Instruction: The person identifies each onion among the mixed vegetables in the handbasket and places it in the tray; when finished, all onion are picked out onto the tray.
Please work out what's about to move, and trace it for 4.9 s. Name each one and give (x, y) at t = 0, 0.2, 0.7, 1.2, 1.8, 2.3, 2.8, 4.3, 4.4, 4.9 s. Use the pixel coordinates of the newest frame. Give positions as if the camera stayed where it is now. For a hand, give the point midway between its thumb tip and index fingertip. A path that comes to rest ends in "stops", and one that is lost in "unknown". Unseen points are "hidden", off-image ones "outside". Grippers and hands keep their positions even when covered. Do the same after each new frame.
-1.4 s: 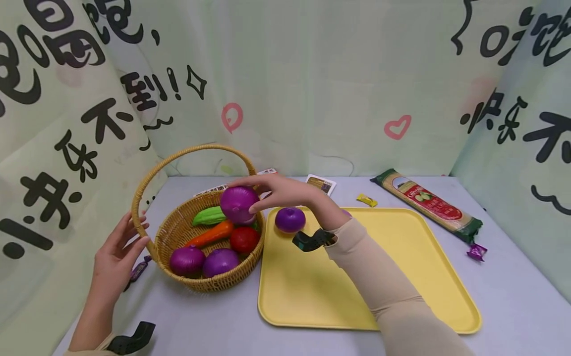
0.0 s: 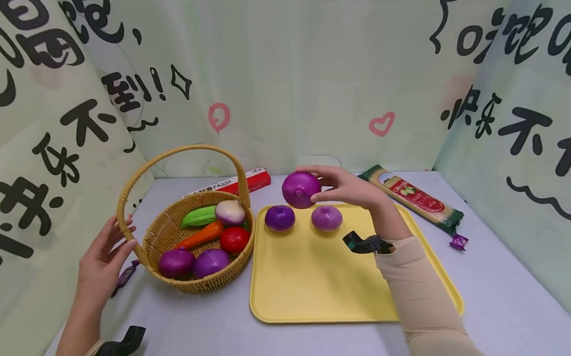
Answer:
magenta-purple onion: (301, 190) (310, 190) (331, 189) (349, 194) (368, 208) (373, 217) (377, 219) stops
right hand: (310, 186) (320, 186) (341, 185) (359, 188) (379, 201) (384, 210) (388, 212) (388, 196) (387, 195) (378, 191)

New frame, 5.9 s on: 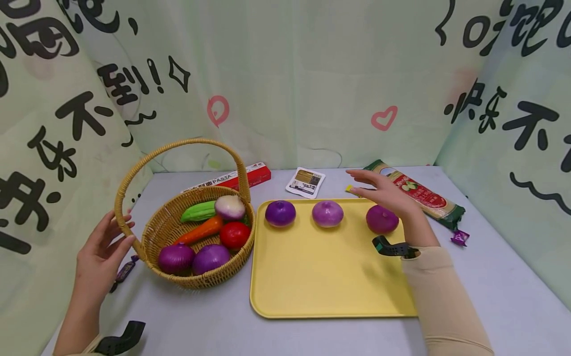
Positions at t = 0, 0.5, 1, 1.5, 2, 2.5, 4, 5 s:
white onion with purple base: (230, 208) (230, 208) (230, 208) (230, 208) (230, 208) (230, 208) (218, 206) (207, 207)
right hand: (355, 181) (344, 181) (330, 181) (315, 182) (295, 184) (278, 186) (225, 195) (215, 203)

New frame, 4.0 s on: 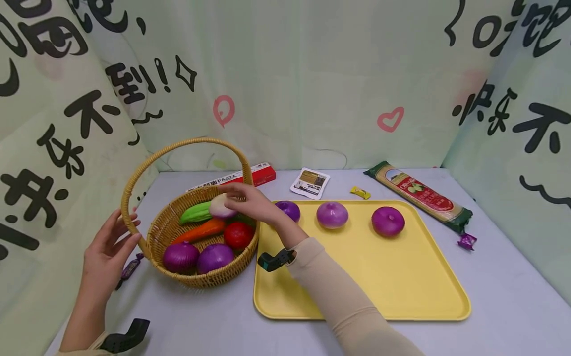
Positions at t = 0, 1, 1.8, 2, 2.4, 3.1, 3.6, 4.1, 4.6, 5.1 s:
white onion with purple base: (223, 206) (212, 207) (205, 213) (204, 214) (203, 215) (200, 212) (203, 206) (212, 200) (223, 201) (230, 201)
right hand: (230, 195) (219, 202) (211, 213) (209, 214) (208, 215) (206, 212) (209, 207) (216, 201) (226, 202) (234, 202)

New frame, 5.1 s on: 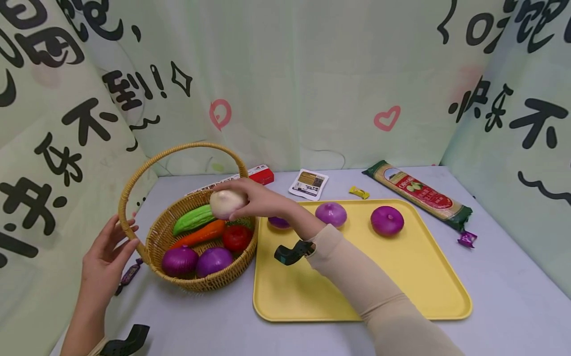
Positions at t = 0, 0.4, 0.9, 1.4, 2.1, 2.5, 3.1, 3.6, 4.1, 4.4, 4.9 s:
white onion with purple base: (227, 204) (235, 205) (249, 211) (262, 218) (276, 234) (280, 248) (286, 267) (287, 273) stops
right hand: (231, 204) (239, 205) (253, 210) (267, 216) (282, 232) (286, 245) (292, 263) (294, 269) (296, 267) (297, 264) (300, 260)

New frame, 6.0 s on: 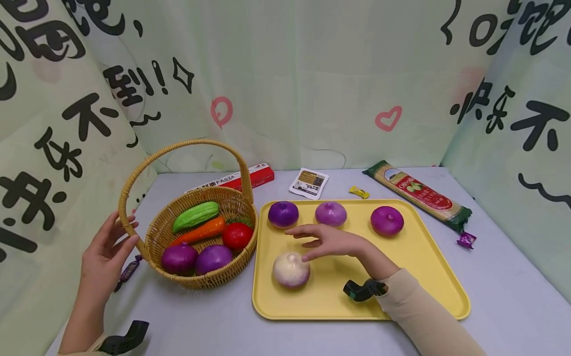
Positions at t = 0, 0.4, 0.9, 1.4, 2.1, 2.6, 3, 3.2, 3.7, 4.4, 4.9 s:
right hand: (301, 244) (293, 235) (263, 226) (227, 226) (191, 233) (182, 235) (182, 240) (184, 245) (186, 247) (188, 247) (188, 253)

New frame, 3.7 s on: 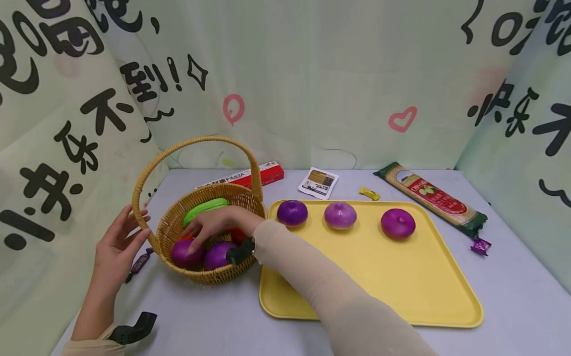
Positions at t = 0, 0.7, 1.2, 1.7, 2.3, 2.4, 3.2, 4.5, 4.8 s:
magenta-purple onion: (187, 254) (186, 253) (191, 252) (191, 253) (190, 253) (190, 252) (198, 225) (231, 211) (241, 211)
right hand: (196, 242) (198, 243) (197, 248) (196, 244) (197, 252) (197, 249) (205, 225) (237, 208) (248, 208)

